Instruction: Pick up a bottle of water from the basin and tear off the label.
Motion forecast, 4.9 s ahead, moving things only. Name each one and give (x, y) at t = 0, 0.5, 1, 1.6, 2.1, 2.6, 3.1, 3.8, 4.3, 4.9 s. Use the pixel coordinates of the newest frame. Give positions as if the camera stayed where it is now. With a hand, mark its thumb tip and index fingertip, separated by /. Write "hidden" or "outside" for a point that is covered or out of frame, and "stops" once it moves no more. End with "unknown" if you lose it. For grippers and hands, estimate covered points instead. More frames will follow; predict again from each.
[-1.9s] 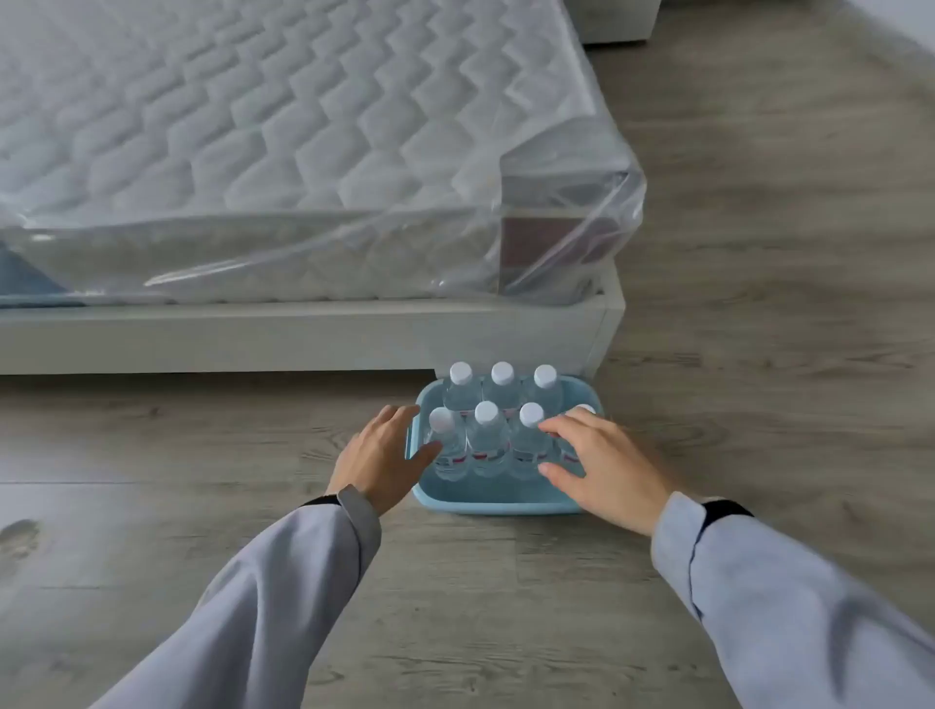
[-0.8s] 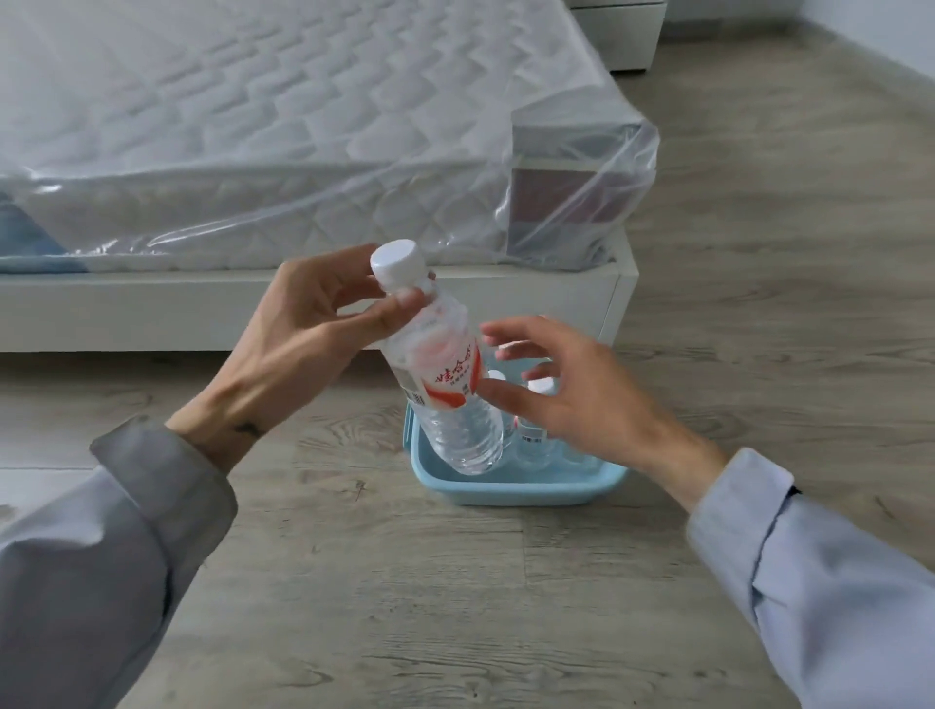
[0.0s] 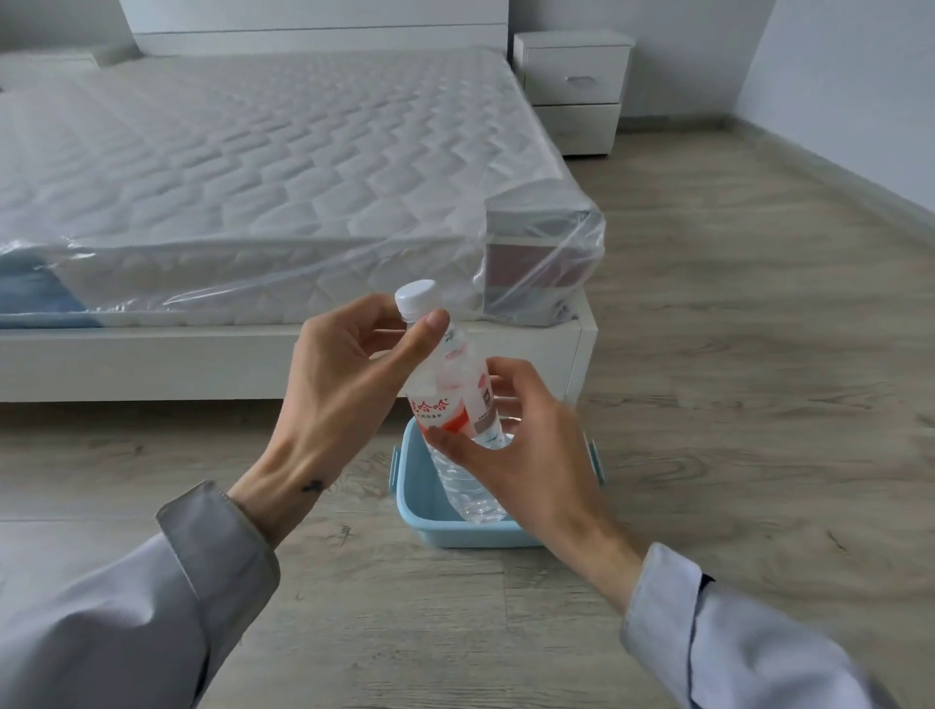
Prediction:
clear water bottle with white cap: (454, 402) (433, 402) (420, 397) (420, 392) (427, 396) (423, 386) (418, 384) (417, 374) (420, 374) (422, 386)
red and white bottle label: (454, 409) (431, 412) (420, 412) (419, 409) (425, 411) (424, 399) (417, 399) (416, 394) (421, 394) (424, 403)
left hand: (437, 321)/(436, 323) (408, 322)/(428, 312) (398, 312)/(430, 307) (391, 298)/(426, 293) (412, 291)/(442, 289) (387, 279)/(412, 275) (383, 278)/(414, 275) (392, 265)/(408, 261) (395, 266)/(406, 261) (406, 289)/(413, 282)
right hand: (423, 433)/(470, 367) (455, 402)/(470, 365) (458, 402)/(466, 371) (451, 405)/(465, 355) (431, 410)/(443, 354) (448, 397)/(460, 341) (459, 383)/(460, 351) (456, 371)/(461, 344) (457, 366)/(466, 330) (462, 370)/(465, 334)

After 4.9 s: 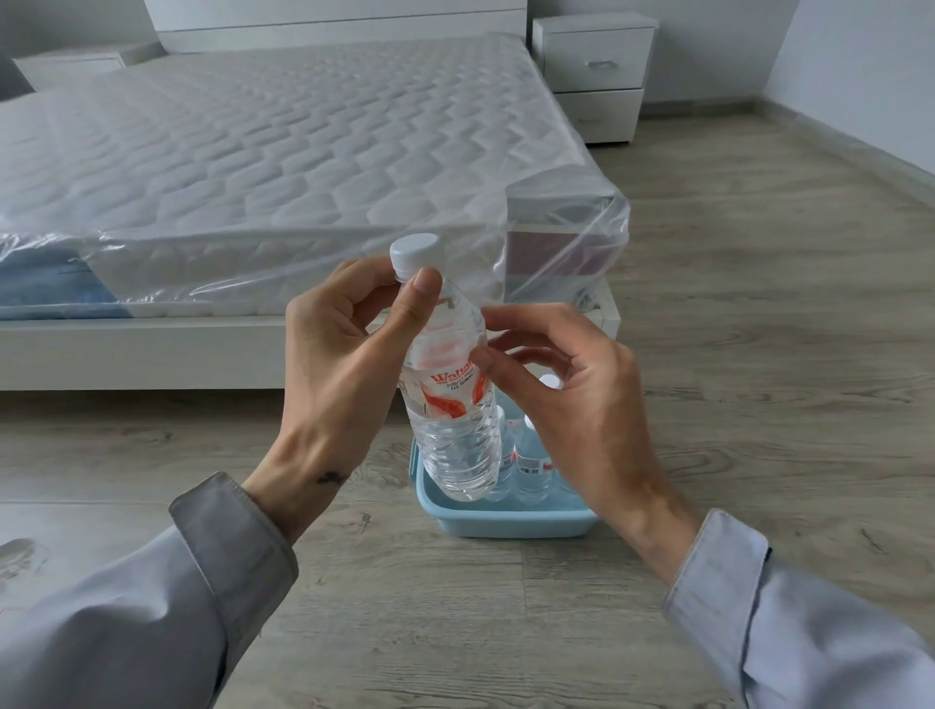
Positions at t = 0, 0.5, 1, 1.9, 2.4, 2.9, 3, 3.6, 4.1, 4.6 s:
clear water bottle with white cap: (446, 371) (444, 382) (445, 398) (441, 387) (438, 382) (436, 374) (437, 376) (447, 385) (432, 365) (418, 403)
red and white bottle label: (449, 387) (447, 397) (448, 410) (444, 403) (440, 396) (438, 389) (439, 390) (447, 398) (437, 387) (421, 414)
left hand: (429, 273)/(436, 267) (428, 289)/(431, 285) (432, 307)/(437, 308) (415, 295)/(426, 281) (403, 282)/(419, 260) (397, 272)/(421, 260) (398, 271)/(421, 263) (408, 276)/(429, 268) (389, 264)/(404, 259) (423, 305)/(397, 307)
right hand: (486, 356)/(488, 320) (485, 359)/(485, 348) (483, 370)/(490, 375) (480, 365)/(484, 355) (480, 366)/(485, 360) (475, 355)/(475, 337) (477, 349)/(477, 336) (481, 351)/(493, 351) (482, 395)/(484, 394) (466, 414)/(460, 395)

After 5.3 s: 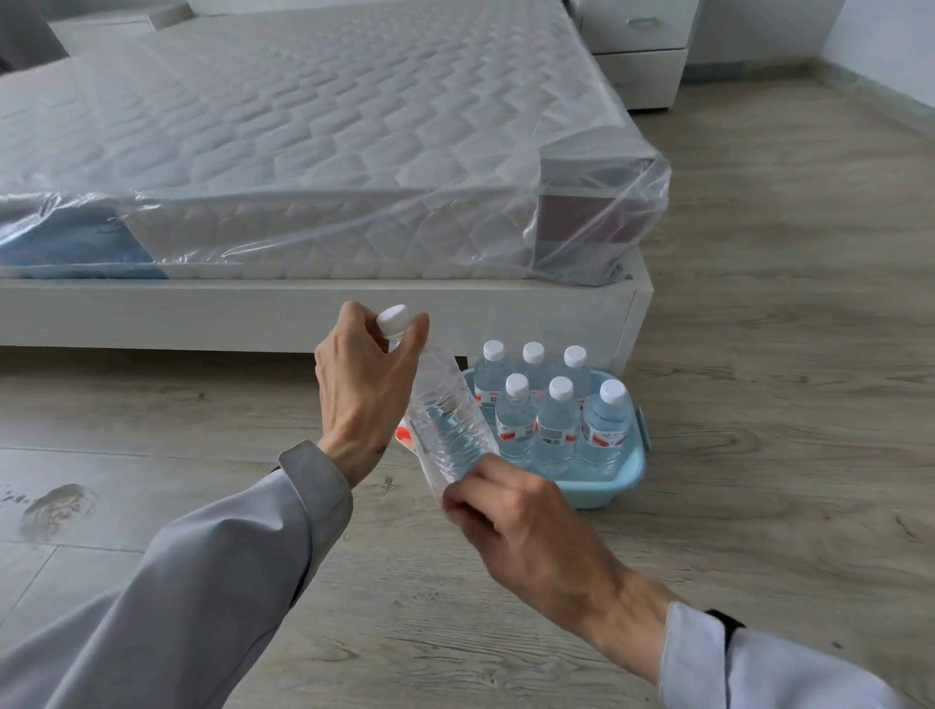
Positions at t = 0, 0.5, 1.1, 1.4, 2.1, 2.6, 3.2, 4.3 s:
clear water bottle with white cap: (441, 402) (435, 407) (462, 520) (461, 524) (464, 515) (472, 512) (473, 506) (516, 525)
red and white bottle label: (421, 449) (450, 435) (490, 533) (500, 543) (526, 567) (544, 531) (582, 545) (632, 543)
left hand: (417, 311)/(384, 339) (412, 315)/(367, 342) (465, 475)/(437, 467) (461, 507)/(450, 490) (473, 512)/(453, 495) (476, 511)/(469, 485) (475, 495)/(465, 475) (530, 502)/(519, 499)
right hand: (449, 501)/(446, 507) (515, 443)/(514, 442) (549, 515)/(547, 515) (548, 535)/(546, 534) (576, 585)/(572, 598) (611, 531)/(607, 531) (673, 562)/(667, 561) (671, 523)/(661, 502)

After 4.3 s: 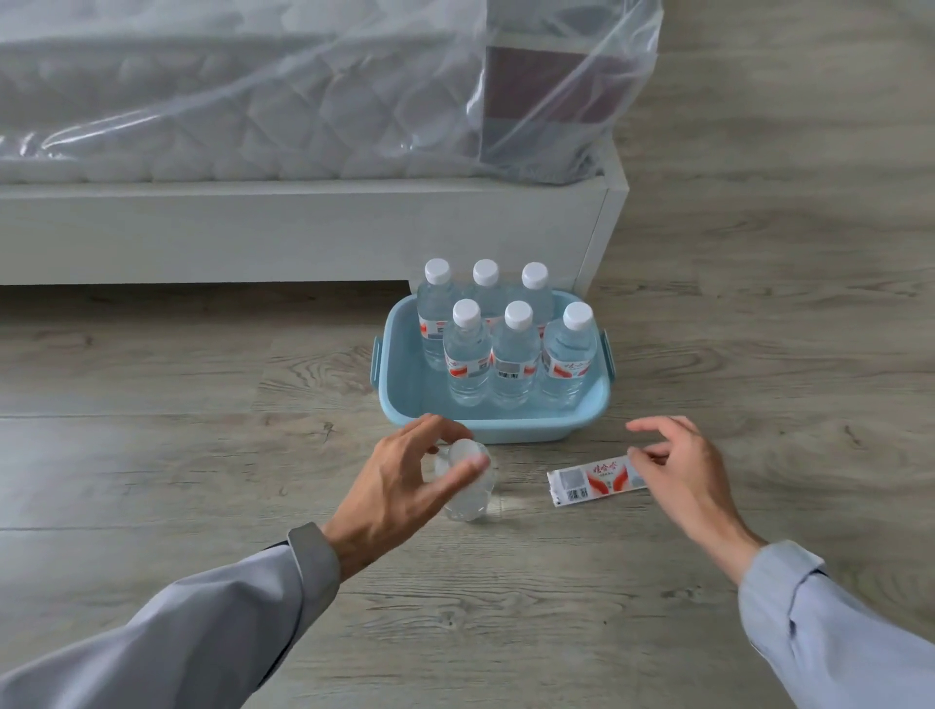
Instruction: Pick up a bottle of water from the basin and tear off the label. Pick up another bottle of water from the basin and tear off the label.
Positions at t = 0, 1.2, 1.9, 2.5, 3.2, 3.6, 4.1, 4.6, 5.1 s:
clear water bottle with white cap: (467, 354) (439, 283) (446, 304) (445, 269) (468, 241) (467, 272) (463, 303) (457, 314) (452, 316)
red and white bottle label: (467, 365) (444, 303) (449, 307) (444, 275) (466, 253) (464, 267) (463, 304) (457, 325) (450, 331)
left hand: (482, 453)/(470, 447) (411, 182)/(428, 191) (393, 147)/(453, 174) (390, 77)/(423, 117) (461, 25)/(475, 52) outside/(437, 111) (497, 22)/(368, 175) (500, 58)/(396, 180) (492, 75)/(416, 176)
right hand: (635, 455)/(625, 434) (455, 333)/(475, 278) (431, 328)/(460, 252) (476, 286)/(501, 219) (452, 286)/(499, 190) (480, 255)/(489, 167) (443, 272)/(468, 168) (447, 309)/(455, 167) (437, 300)/(460, 190)

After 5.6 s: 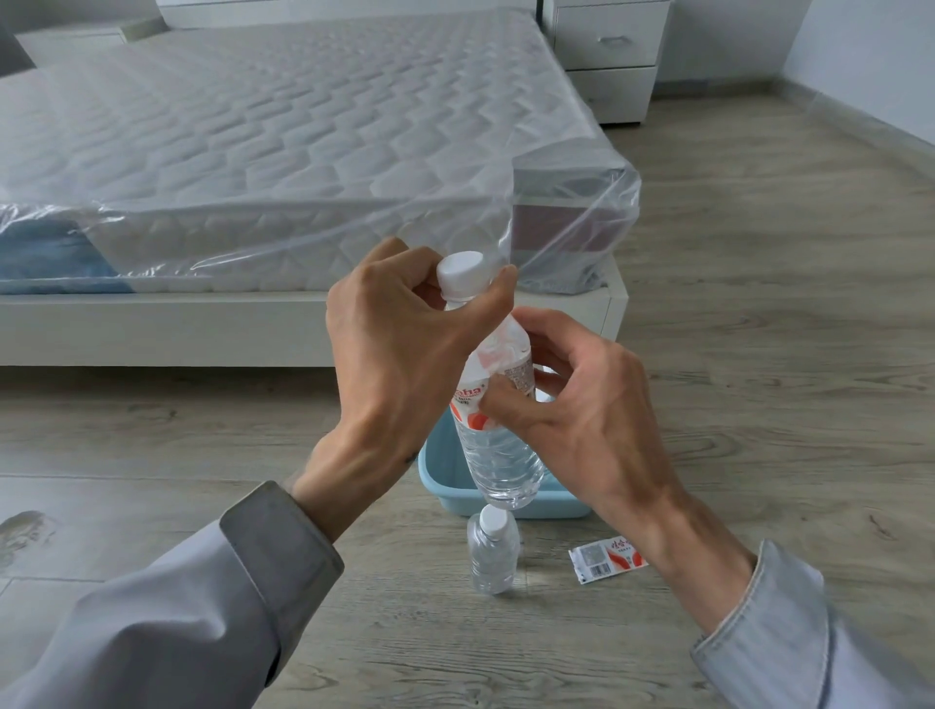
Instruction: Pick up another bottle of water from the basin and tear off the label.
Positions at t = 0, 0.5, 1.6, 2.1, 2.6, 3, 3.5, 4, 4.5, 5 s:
clear water bottle with white cap: (492, 384) (482, 376) (483, 386) (484, 385) (473, 362) (471, 359) (466, 345) (471, 324) (472, 331) (462, 335)
red and white bottle label: (486, 399) (481, 387) (478, 392) (477, 386) (470, 354) (468, 352) (463, 336) (471, 324) (475, 340) (464, 348)
left hand: (514, 266)/(464, 317) (498, 258)/(454, 311) (491, 257)/(439, 319) (487, 254)/(443, 314) (458, 226)/(415, 289) (455, 217)/(404, 280) (443, 199)/(395, 267) (451, 183)/(371, 257) (462, 200)/(400, 270) (454, 213)/(394, 273)
right hand: (476, 383)/(491, 318) (492, 371)/(489, 307) (474, 379)/(494, 328) (480, 363)/(495, 325) (477, 381)/(493, 302) (478, 383)/(496, 297) (494, 373)/(517, 313) (498, 355)/(508, 345) (511, 355)/(506, 361) (484, 366)/(509, 359)

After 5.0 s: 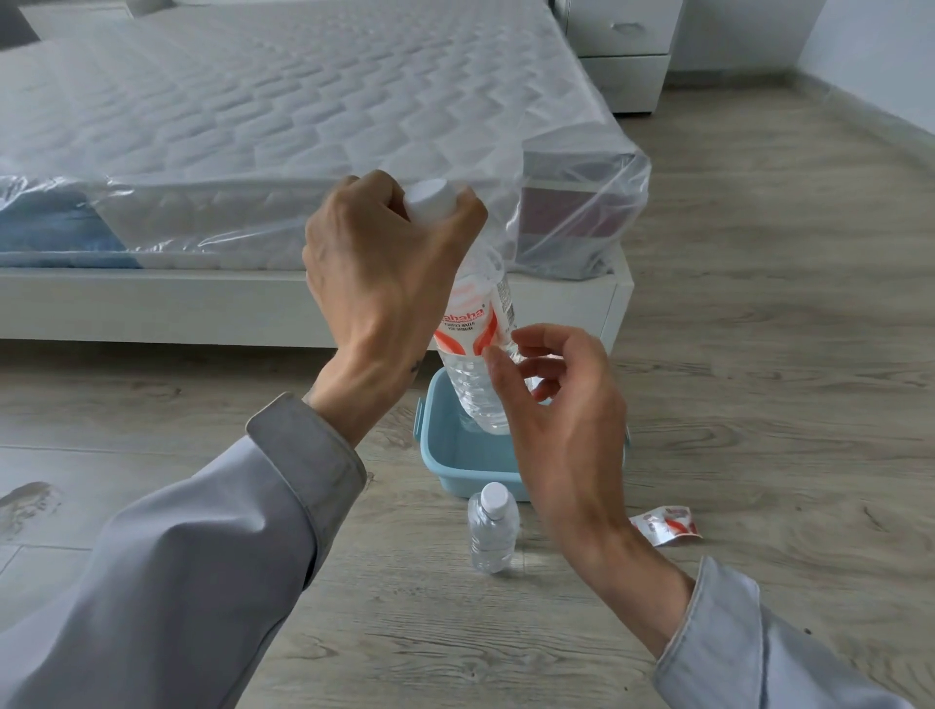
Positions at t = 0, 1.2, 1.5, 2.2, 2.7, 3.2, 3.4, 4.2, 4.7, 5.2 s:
clear water bottle with white cap: (470, 310) (472, 371) (477, 363) (395, 435) (389, 516) (389, 532) (382, 508) (395, 487) (410, 503) (409, 503)
red and white bottle label: (472, 323) (486, 381) (484, 381) (408, 453) (401, 536) (409, 560) (417, 586) (498, 623) (585, 534) (577, 533)
left hand: (466, 188)/(406, 246) (479, 331)/(462, 311) (476, 328)/(466, 300) (412, 385)/(365, 377) (405, 481)/(365, 485) (390, 537)/(403, 492) (383, 488)/(369, 472) (401, 465)/(391, 462) (422, 497)/(406, 470) (425, 529)/(403, 483)
right hand: (491, 341)/(516, 335) (509, 374)/(509, 358) (507, 365)/(510, 363) (445, 461)/(445, 455) (404, 537)/(404, 523) (423, 569)/(422, 567) (437, 617)/(433, 603) (554, 641)/(559, 632) (631, 535)/(633, 527) (485, 569)/(498, 484)

